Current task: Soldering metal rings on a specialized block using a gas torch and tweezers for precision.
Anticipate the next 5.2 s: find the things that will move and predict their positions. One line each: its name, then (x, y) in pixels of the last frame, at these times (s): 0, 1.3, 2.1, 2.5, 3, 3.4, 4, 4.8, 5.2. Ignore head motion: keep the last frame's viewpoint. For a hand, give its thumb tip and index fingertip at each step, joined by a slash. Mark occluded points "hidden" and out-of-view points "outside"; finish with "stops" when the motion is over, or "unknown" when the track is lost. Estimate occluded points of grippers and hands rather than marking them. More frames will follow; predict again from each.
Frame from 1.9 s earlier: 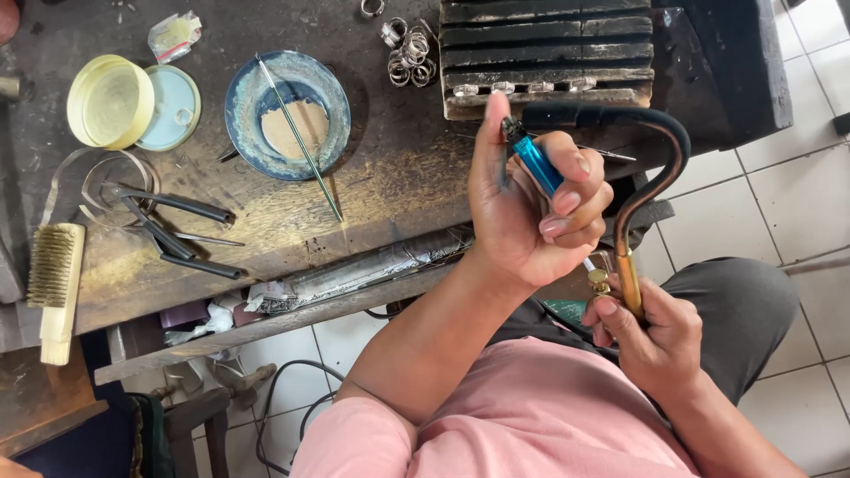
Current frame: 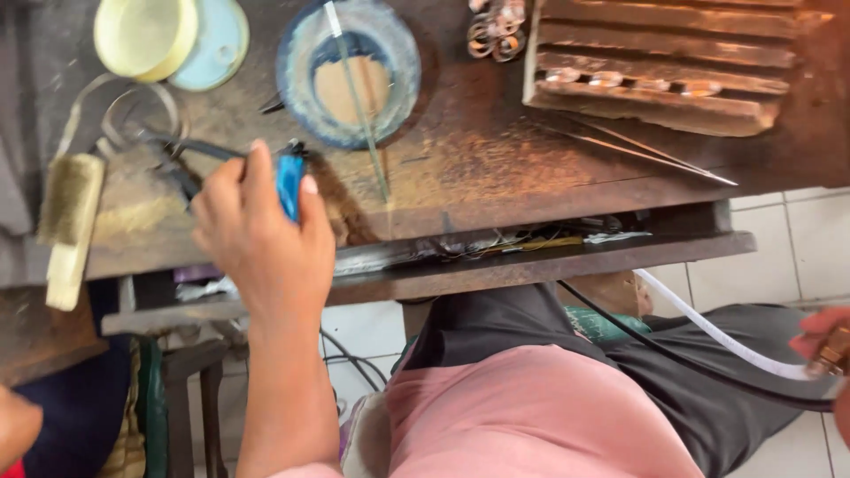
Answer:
metal tweezers: (644, 151) (474, 160) (568, 242) (570, 246) (574, 251) (573, 251) (565, 245) stops
left hand: (317, 182)/(282, 154) (539, 197)/(538, 181) (615, 220)/(620, 196) (608, 217)/(611, 193) (603, 219)/(605, 194) (604, 223)/(609, 199) stops

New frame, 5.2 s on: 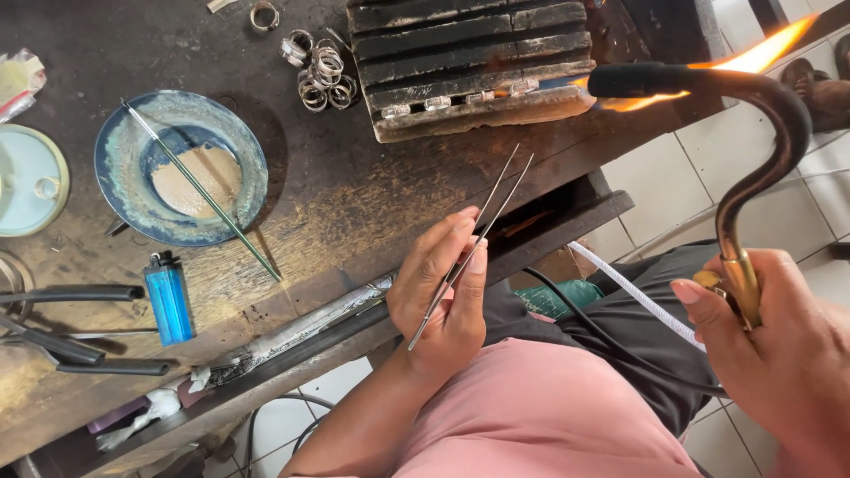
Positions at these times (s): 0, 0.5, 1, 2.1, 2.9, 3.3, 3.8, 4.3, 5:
gas torch with curved neck and brass handle: (732, 204) (743, 205) (727, 204) (758, 177) (767, 152) (727, 175) (770, 193) (751, 199) (746, 192)
metal tweezers: (470, 250) (474, 242) (475, 245) (513, 238) (491, 263) (482, 262) (483, 259) (480, 264) (357, 245)
left hand: (477, 250)/(471, 228) (478, 249)/(471, 224) (478, 249)/(473, 228) (488, 250)/(486, 225) (481, 260)/(476, 239) (474, 261)/(469, 241) (474, 261)/(470, 240) (471, 263)/(468, 241) (342, 232)/(353, 228)
right hand: (687, 285)/(719, 285) (702, 283)/(711, 290) (699, 279)/(709, 287) (723, 256)/(728, 269) (759, 244)/(798, 272) (754, 272)/(766, 240) (752, 284)/(753, 289) (735, 284)/(741, 290) (730, 279)/(736, 286)

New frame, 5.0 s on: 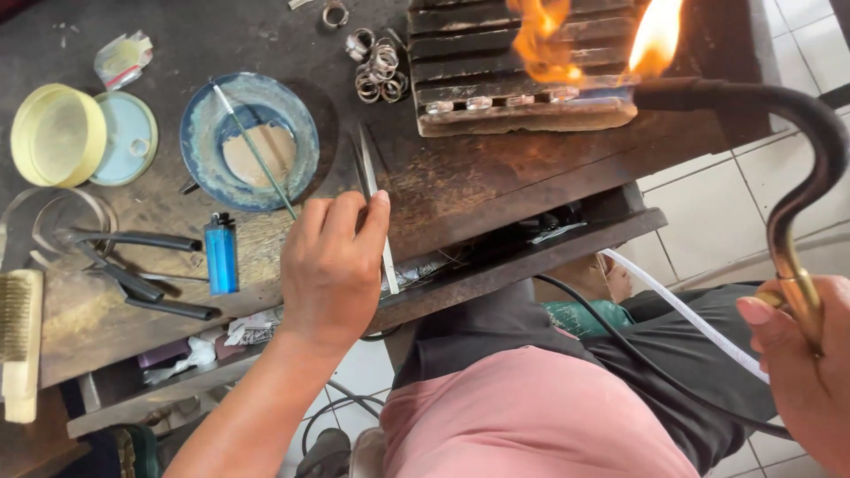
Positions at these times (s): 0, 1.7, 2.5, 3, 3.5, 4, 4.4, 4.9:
gas torch with curved neck and brass handle: (784, 214) (788, 221) (800, 209) (791, 200) (769, 190) (746, 196) (782, 214) (769, 215)
metal tweezers: (377, 208) (382, 179) (382, 179) (369, 235) (347, 272) (462, 280) (470, 287) (476, 286)
left hand: (369, 202)/(378, 199) (434, 134)/(427, 78) (370, 242)/(392, 240) (357, 263)/(350, 252) (389, 246)/(374, 229) (487, 272)/(481, 250) (489, 283)/(483, 259) (494, 281)/(488, 261)
right hand: (754, 302)/(762, 312) (768, 300)/(781, 303) (769, 309)/(789, 294) (755, 302)/(788, 297) (763, 292)/(787, 297) (751, 302)/(775, 312) (749, 307)/(755, 322) (739, 306)/(742, 320)

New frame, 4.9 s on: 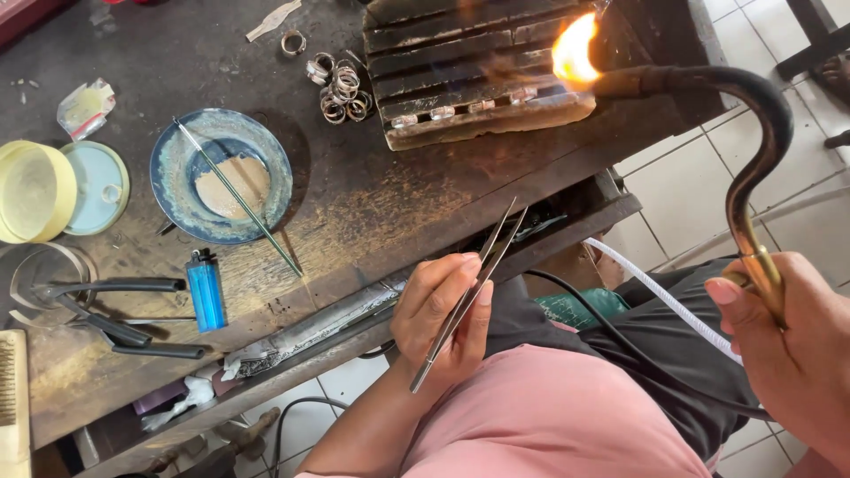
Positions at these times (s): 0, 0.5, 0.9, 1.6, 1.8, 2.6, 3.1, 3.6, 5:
gas torch with curved neck and brass handle: (740, 190) (814, 174) (746, 180) (765, 167) (757, 179) (730, 189) (739, 174) (759, 203) hidden
right hand: (725, 280)/(729, 294) (778, 269)/(794, 276) (774, 279)/(793, 257) (762, 274)/(782, 268) (751, 277)/(766, 281) (752, 286)/(773, 256) (754, 270)/(775, 246) (751, 295)/(757, 296) unknown

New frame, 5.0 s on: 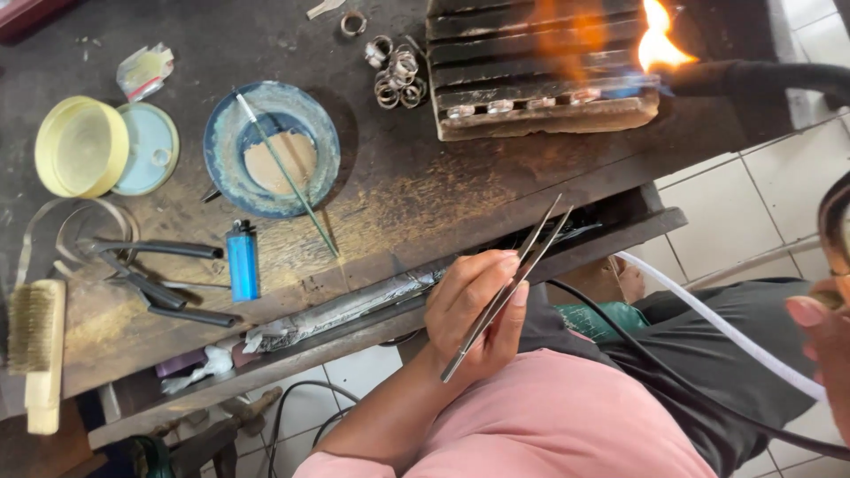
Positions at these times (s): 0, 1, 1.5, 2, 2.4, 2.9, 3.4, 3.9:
gas torch with curved neck and brass handle: hidden (799, 224) (774, 219) outside (813, 224) (748, 228) (734, 222) (808, 203)

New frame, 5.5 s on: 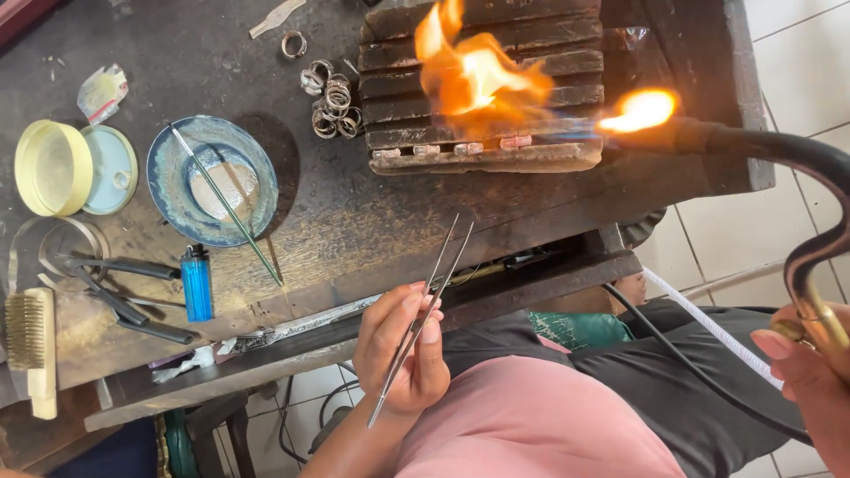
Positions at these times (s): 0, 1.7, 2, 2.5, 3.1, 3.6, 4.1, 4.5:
gas torch with curved neck and brass handle: (801, 262) hidden (713, 296) (816, 299) (761, 313) (799, 302) (743, 275) (703, 246)
metal tweezers: (420, 321) (373, 349) (374, 350) (380, 350) (383, 347) (390, 346) (413, 333) (432, 322)
left hand: (426, 322)/(414, 301) (379, 349)/(378, 328) (378, 350)/(376, 329) (385, 347)/(382, 327) (391, 343)/(385, 327) (397, 341)/(391, 325) (418, 334)/(410, 314) (434, 325)/(429, 305)

